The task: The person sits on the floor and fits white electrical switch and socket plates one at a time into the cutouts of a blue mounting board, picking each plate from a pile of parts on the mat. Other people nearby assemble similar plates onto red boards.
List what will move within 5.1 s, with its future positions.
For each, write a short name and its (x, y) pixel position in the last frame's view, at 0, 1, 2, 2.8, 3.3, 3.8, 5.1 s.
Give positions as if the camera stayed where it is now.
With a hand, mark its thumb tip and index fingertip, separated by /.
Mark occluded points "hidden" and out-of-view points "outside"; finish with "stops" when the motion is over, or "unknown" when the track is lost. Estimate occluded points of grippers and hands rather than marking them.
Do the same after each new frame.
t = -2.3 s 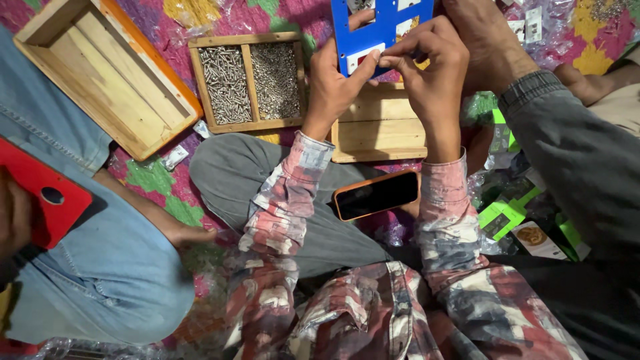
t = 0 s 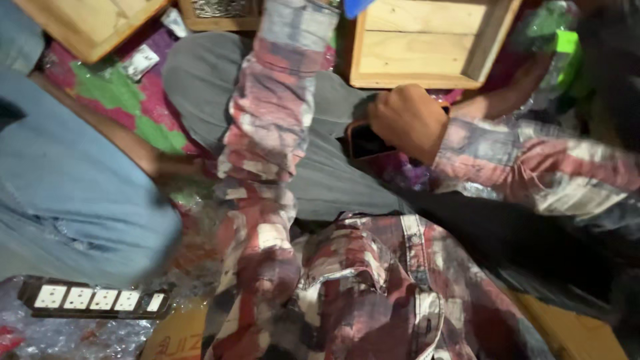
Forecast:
blue mounting board: (356, 6) outside outside outside outside outside outside
phone in orange case: (375, 138) (382, 164) stops
right hand: (380, 121)/(389, 115) outside outside outside outside outside outside

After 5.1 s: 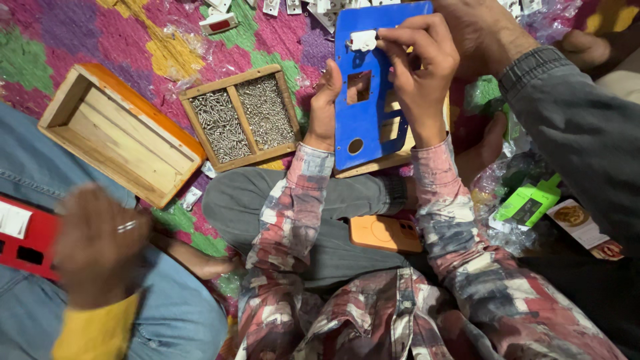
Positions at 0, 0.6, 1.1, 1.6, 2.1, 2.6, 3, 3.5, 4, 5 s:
right hand: (382, 40)/(383, 32) (380, 41)/(386, 31) (384, 41)/(390, 32) (384, 40)/(389, 31) (384, 42)/(393, 35) (384, 41)/(391, 32) (385, 41)/(392, 34) (386, 38)/(394, 36) (400, 31)/(401, 25) (391, 40)/(391, 34)

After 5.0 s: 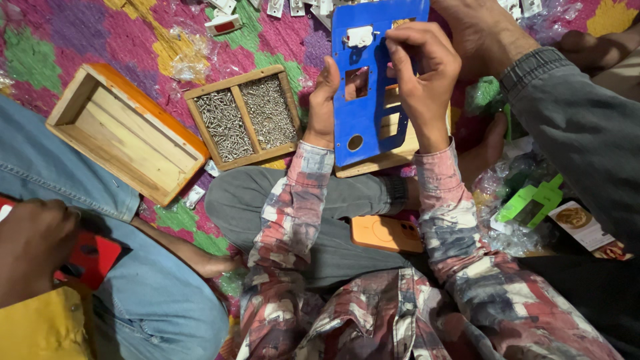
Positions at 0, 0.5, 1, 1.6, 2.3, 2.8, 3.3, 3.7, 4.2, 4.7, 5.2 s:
blue mounting board: (377, 80) (380, 87) (374, 91) (374, 87) (374, 83) (359, 71) (386, 16) (414, 43) (431, 46) (413, 43) (406, 40)
white plate with red indicator: (359, 37) (369, 42) (358, 45) (358, 40) (355, 39) (330, 25) (336, 29) (343, 33) (370, 55) (367, 45) (364, 33)
white socket plate: hidden hidden hidden hidden hidden hidden hidden hidden hidden (362, 27) (380, 83)
left hand: (324, 60)/(363, 52) (332, 64)/(369, 65) (322, 66)/(358, 71) (321, 61)/(366, 64) (317, 61)/(363, 56) (303, 60)/(340, 57) (277, 53)/(274, 13) (351, 57)/(356, 50) (378, 70)/(390, 75) (354, 54)/(367, 50) (366, 57)/(378, 48)
right hand: (391, 42)/(391, 36) (392, 43)/(393, 36) (388, 45)/(393, 33) (368, 56)/(385, 23) (368, 65)/(384, 40) (351, 86)/(385, 45) (434, 30)/(435, 14) (466, 13)/outside unknown

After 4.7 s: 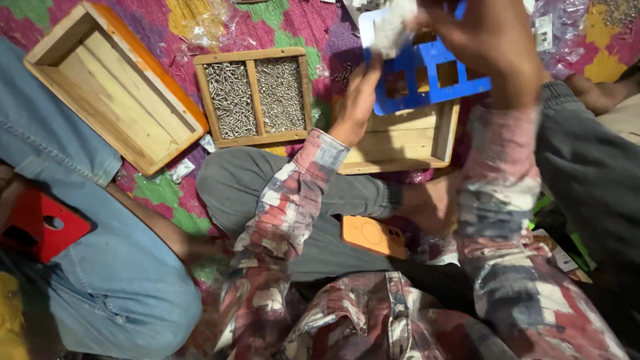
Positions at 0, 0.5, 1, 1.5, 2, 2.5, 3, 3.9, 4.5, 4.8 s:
blue mounting board: (430, 55) (427, 50) (443, 34) (450, 41) (437, 48) (439, 50) (439, 41) (442, 33) (409, 6) (449, 15)
white plate with red indicator: (388, 47) (388, 35) (396, 19) (411, 26) (394, 34) (390, 32) (393, 31) (399, 32) outside (384, 7)
white socket plate: (393, 27) (395, 87) (411, 68) (415, 70) (395, 74) (393, 75) (391, 76) (394, 77) (369, 43) (405, 53)
left hand: (373, 55)/(383, 54) (387, 59)/(397, 53) (407, 80)/(393, 47) (422, 74)/(388, 24) (401, 80)/(378, 33) (387, 77)/(376, 37) (394, 82)/(386, 38) (394, 83)/(385, 36) (371, 53)/(343, 9) (402, 73)/(351, 8)
right hand: (421, 16)/(426, 6) (412, 74)/(417, 58) (373, 71)/(379, 58) (247, 111)/(247, 107) (237, 110)/(237, 103) (361, 80)/(366, 77) (407, 68)/(407, 63) (402, 65)/(412, 64) (445, 42)/(446, 54) (480, 33)/(454, 50)

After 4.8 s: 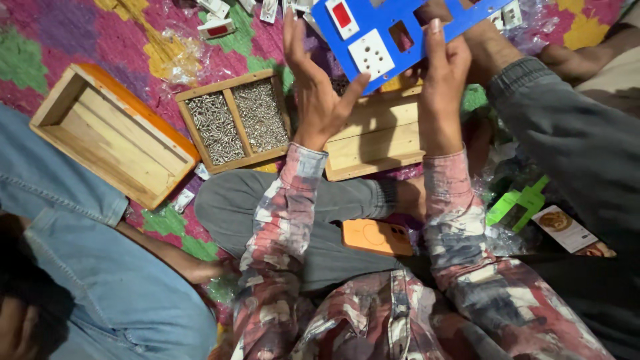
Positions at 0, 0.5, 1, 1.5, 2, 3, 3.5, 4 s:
blue mounting board: (405, 12) (426, 21) (413, 52) (380, 77) (374, 80) (382, 96) (374, 85) (375, 82)
white plate with red indicator: (342, 16) (363, 44) (354, 90) (337, 76) (350, 45) (365, 66) (360, 47) (357, 48)
white socket plate: (371, 55) (397, 71) (360, 48) (371, 31) (386, 37) (396, 60) (397, 33) (395, 36)
left hand: (368, 76)/(307, 24) (367, 87)/(383, 57) (335, 58)/(354, 53) (323, 61)/(335, 61) (278, 143)/(272, 140) (327, 109)/(328, 115) (357, 68)/(365, 70) (356, 67)/(370, 51)
right hand: (438, 23)/(418, 44) (469, 15)/(453, 35) (394, 47)/(431, 26) (398, 41)/(411, 26) (404, 53)/(415, 68) (372, 78)/(359, 43) (363, 48)/(369, 27) (388, 48)/(389, 37)

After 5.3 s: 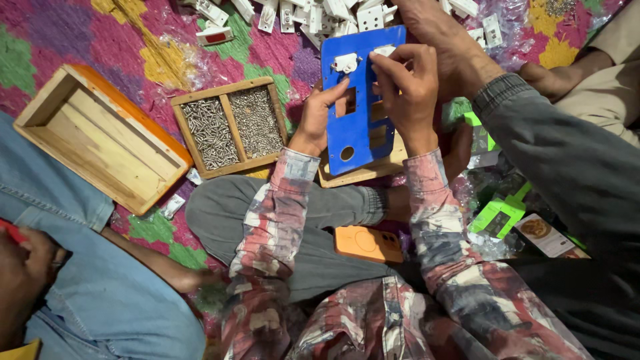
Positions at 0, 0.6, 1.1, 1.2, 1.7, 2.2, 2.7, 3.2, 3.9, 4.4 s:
blue mounting board: (364, 100) (367, 102) (374, 110) (373, 111) (371, 111) (368, 109) (369, 111) (367, 110) stops
white plate with red indicator: (346, 63) (350, 67) (359, 72) (358, 73) (354, 72) (350, 69) (354, 71) (353, 69) (352, 67) (347, 64)
white socket plate: (385, 53) (390, 57) (402, 70) (401, 70) (394, 68) (387, 67) hidden hidden hidden hidden
left hand: (344, 79)/(359, 68) (347, 82)/(366, 72) (356, 88)/(374, 76) (354, 88)/(373, 77) (348, 88)/(366, 76) (346, 85)/(363, 73) (348, 86)/(365, 73) (345, 82)/(362, 71) (343, 78)/(363, 68) (339, 77)/(362, 68)
right hand: (376, 65)/(374, 54) (375, 65)/(382, 58) (388, 50)/(406, 29) (389, 55)/(397, 29) (387, 63)/(392, 34) (380, 66)/(388, 32) (385, 62)/(393, 33) (383, 58)/(391, 33) (380, 56)/(389, 30) (373, 59)/(385, 25)

